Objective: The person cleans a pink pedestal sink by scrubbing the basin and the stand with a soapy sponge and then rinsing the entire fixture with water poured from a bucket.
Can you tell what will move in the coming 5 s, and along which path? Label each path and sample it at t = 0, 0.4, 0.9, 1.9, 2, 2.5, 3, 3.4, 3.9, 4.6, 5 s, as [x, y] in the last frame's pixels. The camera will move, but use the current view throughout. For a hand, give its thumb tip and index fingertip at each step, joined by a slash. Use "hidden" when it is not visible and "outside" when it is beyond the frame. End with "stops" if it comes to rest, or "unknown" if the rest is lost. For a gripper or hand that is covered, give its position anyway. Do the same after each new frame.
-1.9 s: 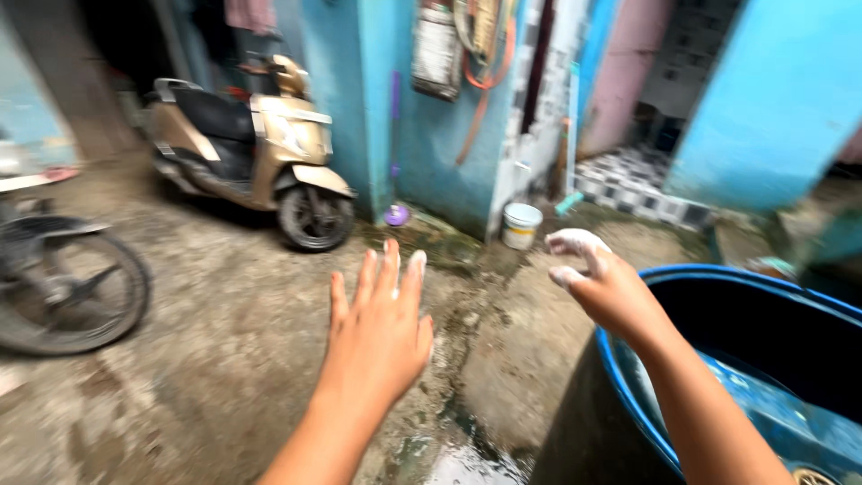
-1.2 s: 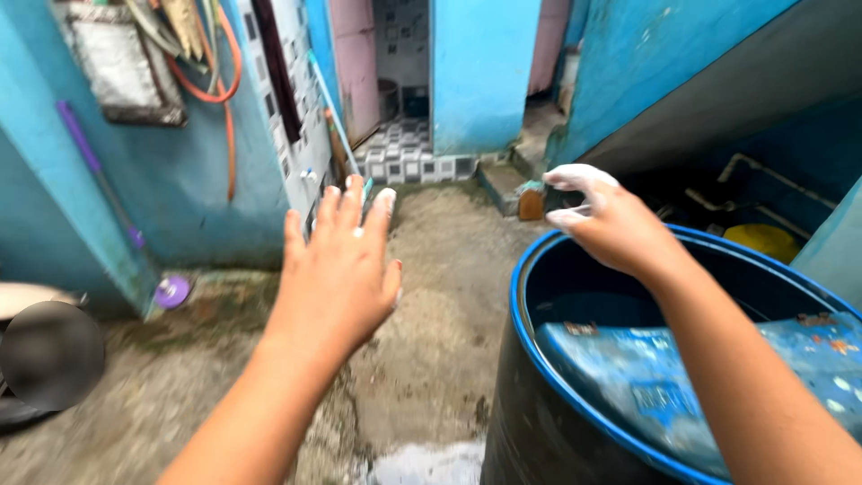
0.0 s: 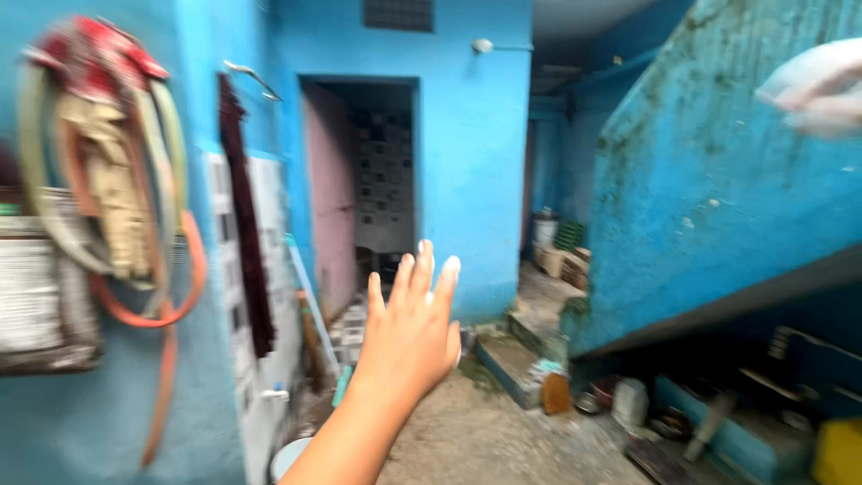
small white plastic bucket with handle: hidden hidden hidden [681, 406] [681, 406] [681, 406] [681, 406] [681, 406] [821, 454] [829, 396] [834, 365]
left hand: [452, 338]/[451, 273] [487, 300]/[481, 249] [492, 288]/[496, 254] [629, 289]/[645, 271] [638, 298]/[655, 280] [731, 362]/[749, 344] [769, 411]/[789, 397] [779, 422]/[803, 411] [784, 431]/[804, 420] [805, 392]/[823, 373] [824, 373]/[859, 356]
right hand: [653, 230]/[629, 207] [626, 302]/[607, 284] [617, 284]/[609, 269] [741, 365]/[757, 356] [753, 386]/[770, 378] [828, 473]/[838, 466] outside outside outside [843, 449]/[852, 448] [860, 388]/outside

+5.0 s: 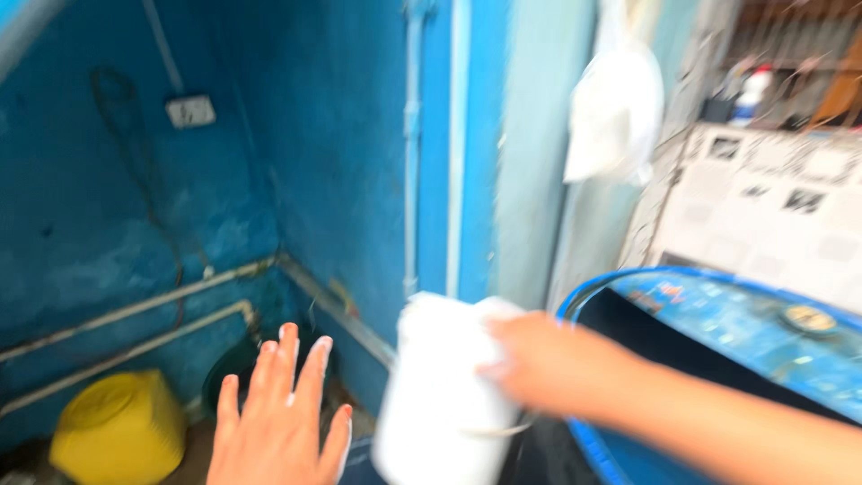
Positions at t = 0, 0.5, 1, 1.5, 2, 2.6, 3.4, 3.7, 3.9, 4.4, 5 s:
small white plastic bucket with handle: [444, 393] outside outside outside outside hidden hidden outside outside outside outside
left hand: [340, 409]/[318, 331] [478, 362]/[484, 282] [556, 397]/[541, 310] [574, 459]/[543, 366] [618, 477]/[575, 370] outside/[856, 483] outside outside outside outside outside
right hand: [485, 376]/[492, 349] outside/[717, 449] outside/[640, 472] outside/[638, 474] outside/[716, 455] outside outside outside outside outside outside

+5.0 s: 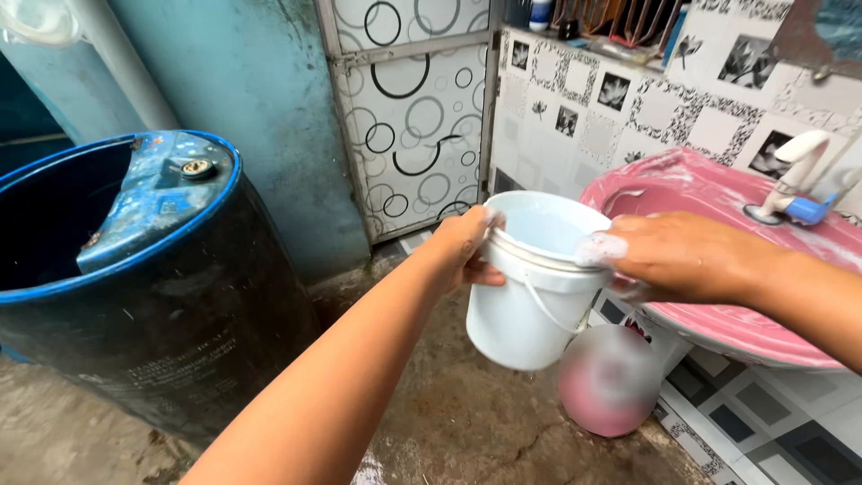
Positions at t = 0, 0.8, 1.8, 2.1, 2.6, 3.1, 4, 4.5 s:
small white plastic bucket with handle: [533, 280] [697, 209] [719, 216] [694, 259] [708, 264] stops
left hand: [499, 223]/[500, 238] [666, 193]/[646, 212] [650, 218]/[638, 229] [604, 239]/[596, 244] [599, 245]/[594, 255] [605, 249]/[611, 253] [608, 242]/[605, 252] [603, 262]/[600, 264]
right hand: [621, 290]/[595, 267] [693, 271]/[682, 268] [697, 213]/[681, 218] [682, 248]/[661, 246] [647, 264]/[644, 269] [644, 233]/[642, 247] [645, 231]/[651, 240] [651, 255]/[652, 267]

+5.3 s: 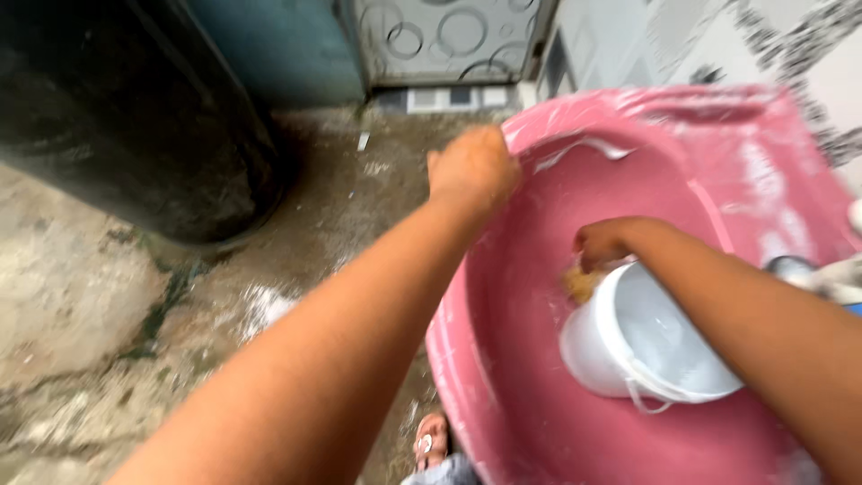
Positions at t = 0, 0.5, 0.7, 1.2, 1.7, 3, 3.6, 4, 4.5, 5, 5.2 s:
yellow sponge: [582, 283] [582, 283] [592, 268] [729, 239] [671, 366] hidden hidden hidden hidden hidden hidden
left hand: [503, 165]/[496, 150] [464, 168]/[454, 132] [471, 160]/[465, 135] [563, 156]/[545, 128] [527, 199]/[501, 154] [486, 213]/[461, 164] [478, 217]/[457, 170] [479, 221]/[458, 178] [473, 215]/[455, 170] stops
right hand: [590, 275]/[584, 260] [648, 305]/[649, 304] [620, 284]/[618, 282] [702, 286]/[683, 269] [626, 340]/[607, 334] [628, 295]/[617, 299] [630, 322]/[608, 309] [607, 302]/[611, 307] [618, 291]/[610, 291] [619, 306]/[614, 312] [611, 289]/[613, 292]

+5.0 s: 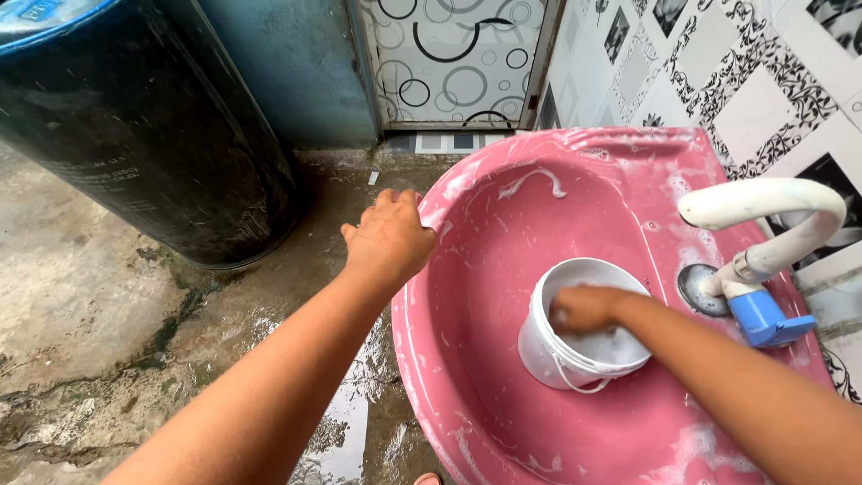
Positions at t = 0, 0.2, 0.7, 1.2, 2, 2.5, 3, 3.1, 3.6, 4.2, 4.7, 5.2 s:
small white plastic bucket with handle: [583, 327] [583, 327] [583, 327] [583, 327] [583, 327] [582, 324] [609, 351] [611, 358] [836, 393] outside outside outside
yellow sponge: hidden hidden [566, 282] hidden hidden [413, 196] [394, 259] [392, 269] [473, 297] [530, 317] [530, 332] [545, 338]
left hand: [423, 234]/[409, 197] [424, 233]/[412, 198] [437, 224]/[421, 194] [446, 206]/[433, 188] [458, 160]/[485, 203] [415, 162]/[413, 178] [404, 217]/[402, 235] [408, 229]/[401, 242] [487, 277]/[460, 253] [539, 312]/[516, 293] [539, 336]/[517, 316] [554, 345]/[529, 327]
right hand: [566, 319]/[564, 325] [563, 305]/[567, 309] [572, 300]/[559, 286] [513, 202]/[505, 199] [474, 139]/[487, 179] [532, 349]/[553, 301] [610, 354]/[607, 308] [635, 348]/[632, 309] outside outside outside outside

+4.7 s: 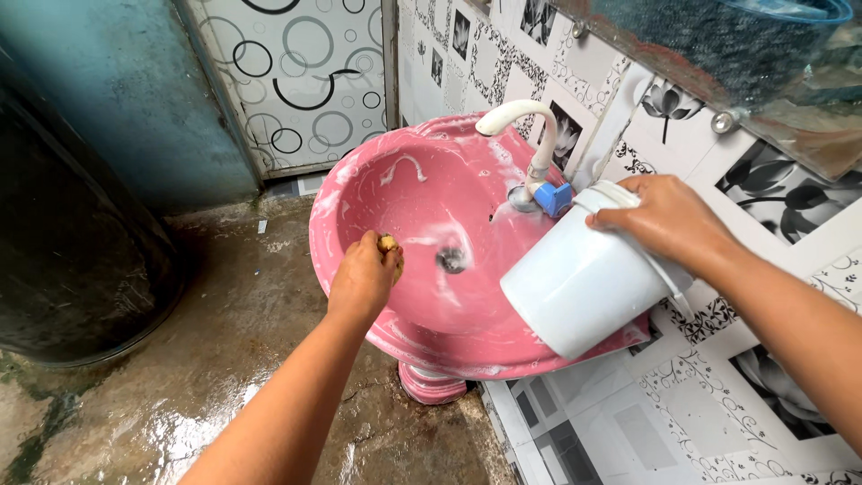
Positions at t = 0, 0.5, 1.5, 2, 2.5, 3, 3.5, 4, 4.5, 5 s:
small white plastic bucket with handle: [590, 272] [583, 272] [517, 313] [511, 356] [566, 389] [534, 305] [531, 325] [528, 243] [397, 190] [136, 77]
yellow sponge: [389, 252] [399, 251] [402, 294] [389, 321] [451, 335] [439, 331] hidden hidden hidden [116, 103]
left hand: [395, 250]/[378, 245] [405, 252]/[388, 249] [403, 301]/[390, 292] [387, 329]/[386, 318] [444, 346]/[445, 325] [429, 334]/[432, 319] [390, 296]/[388, 289] [336, 258]/[334, 266] [254, 157]/[261, 186] [122, 100]/[110, 114]
right hand: [598, 224]/[606, 207] [607, 208]/[609, 214] [534, 235]/[530, 242] [530, 336]/[501, 280] [522, 388]/[489, 377] [578, 316]/[539, 311] [509, 333]/[496, 329] [497, 239]/[488, 234] [425, 153]/[405, 152] [240, 71]/[213, 49]

